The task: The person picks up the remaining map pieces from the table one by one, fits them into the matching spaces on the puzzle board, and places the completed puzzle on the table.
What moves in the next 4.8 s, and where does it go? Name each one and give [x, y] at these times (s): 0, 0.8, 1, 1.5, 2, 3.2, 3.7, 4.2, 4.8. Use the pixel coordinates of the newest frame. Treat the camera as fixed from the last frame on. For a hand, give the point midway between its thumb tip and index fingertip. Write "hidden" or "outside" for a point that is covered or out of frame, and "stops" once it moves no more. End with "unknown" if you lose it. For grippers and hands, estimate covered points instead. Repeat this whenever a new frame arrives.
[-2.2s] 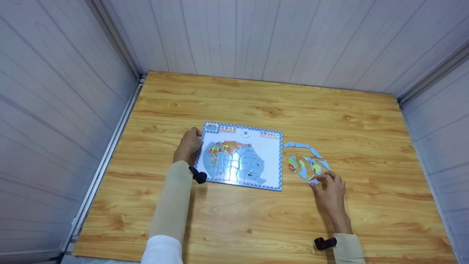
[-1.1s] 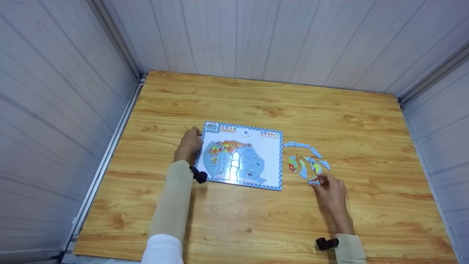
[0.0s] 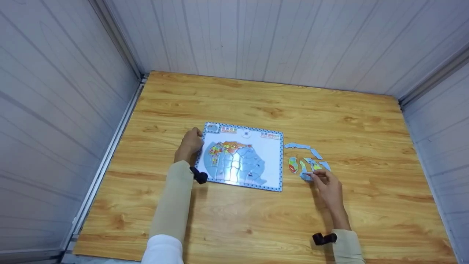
blue puzzle piece with red tip: [307, 176] [294, 170] [289, 169] [278, 172] [271, 174] [264, 178] stops
right hand: [310, 172] [295, 165] [292, 164] [280, 166] [272, 168] [264, 170] stops

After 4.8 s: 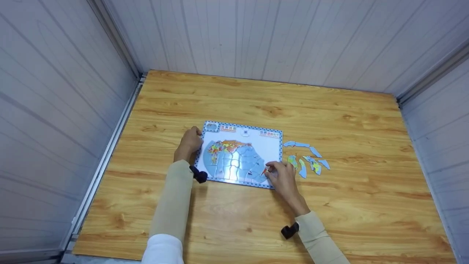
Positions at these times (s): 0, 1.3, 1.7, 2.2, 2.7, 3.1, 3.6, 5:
right hand: [263, 167] [264, 168] [272, 164] [287, 162] [292, 162] [299, 162] [309, 162] [313, 165]

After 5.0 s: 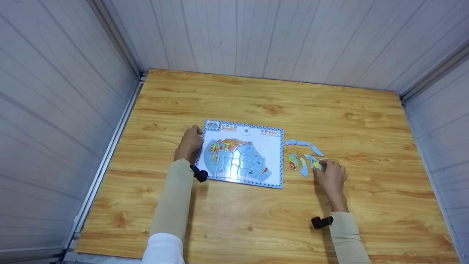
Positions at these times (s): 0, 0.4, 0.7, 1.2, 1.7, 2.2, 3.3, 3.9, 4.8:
yellow and blue South America puzzle piece: [316, 164] [316, 164] [316, 163] [315, 165] [315, 164] [308, 159] [289, 157] [279, 158] [269, 162]
right hand: [314, 164] [315, 164] [315, 163] [317, 163] [317, 160] [310, 156] [290, 152] [281, 155] [271, 158]

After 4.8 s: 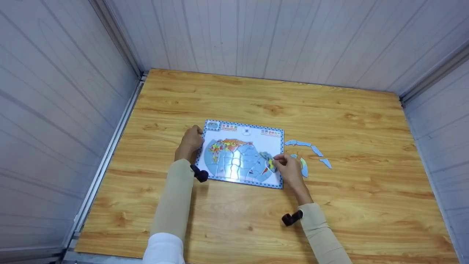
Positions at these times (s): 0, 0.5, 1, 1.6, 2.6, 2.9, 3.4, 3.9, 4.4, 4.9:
right hand: [271, 158] [271, 159] [270, 159] [269, 158] [268, 159] [268, 159] [270, 158] [273, 157] [281, 156] [285, 156]

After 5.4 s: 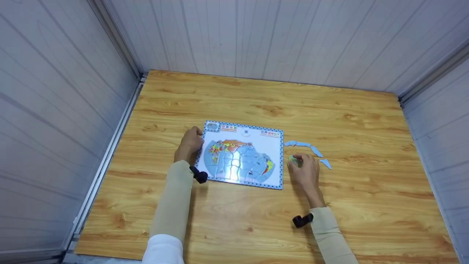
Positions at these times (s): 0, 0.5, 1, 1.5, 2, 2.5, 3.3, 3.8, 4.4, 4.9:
green and red North America puzzle piece: [293, 161] [294, 161] [294, 160] [294, 161] [293, 162] [291, 163] [287, 160] [282, 156] [275, 151] [269, 147]
right hand: [289, 158] [290, 159] [290, 160] [291, 160] [291, 160] [292, 160] [289, 155] [284, 152] [277, 145] [270, 140]

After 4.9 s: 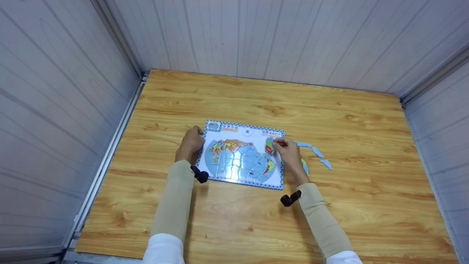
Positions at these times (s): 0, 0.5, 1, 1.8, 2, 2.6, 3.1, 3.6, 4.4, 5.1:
green and red North America puzzle piece: [270, 147] [265, 144] [260, 145] stops
right hand: [271, 141] [265, 139] [261, 140] [259, 141] [259, 141] [259, 142] [258, 143] [259, 143] [274, 141] [285, 142]

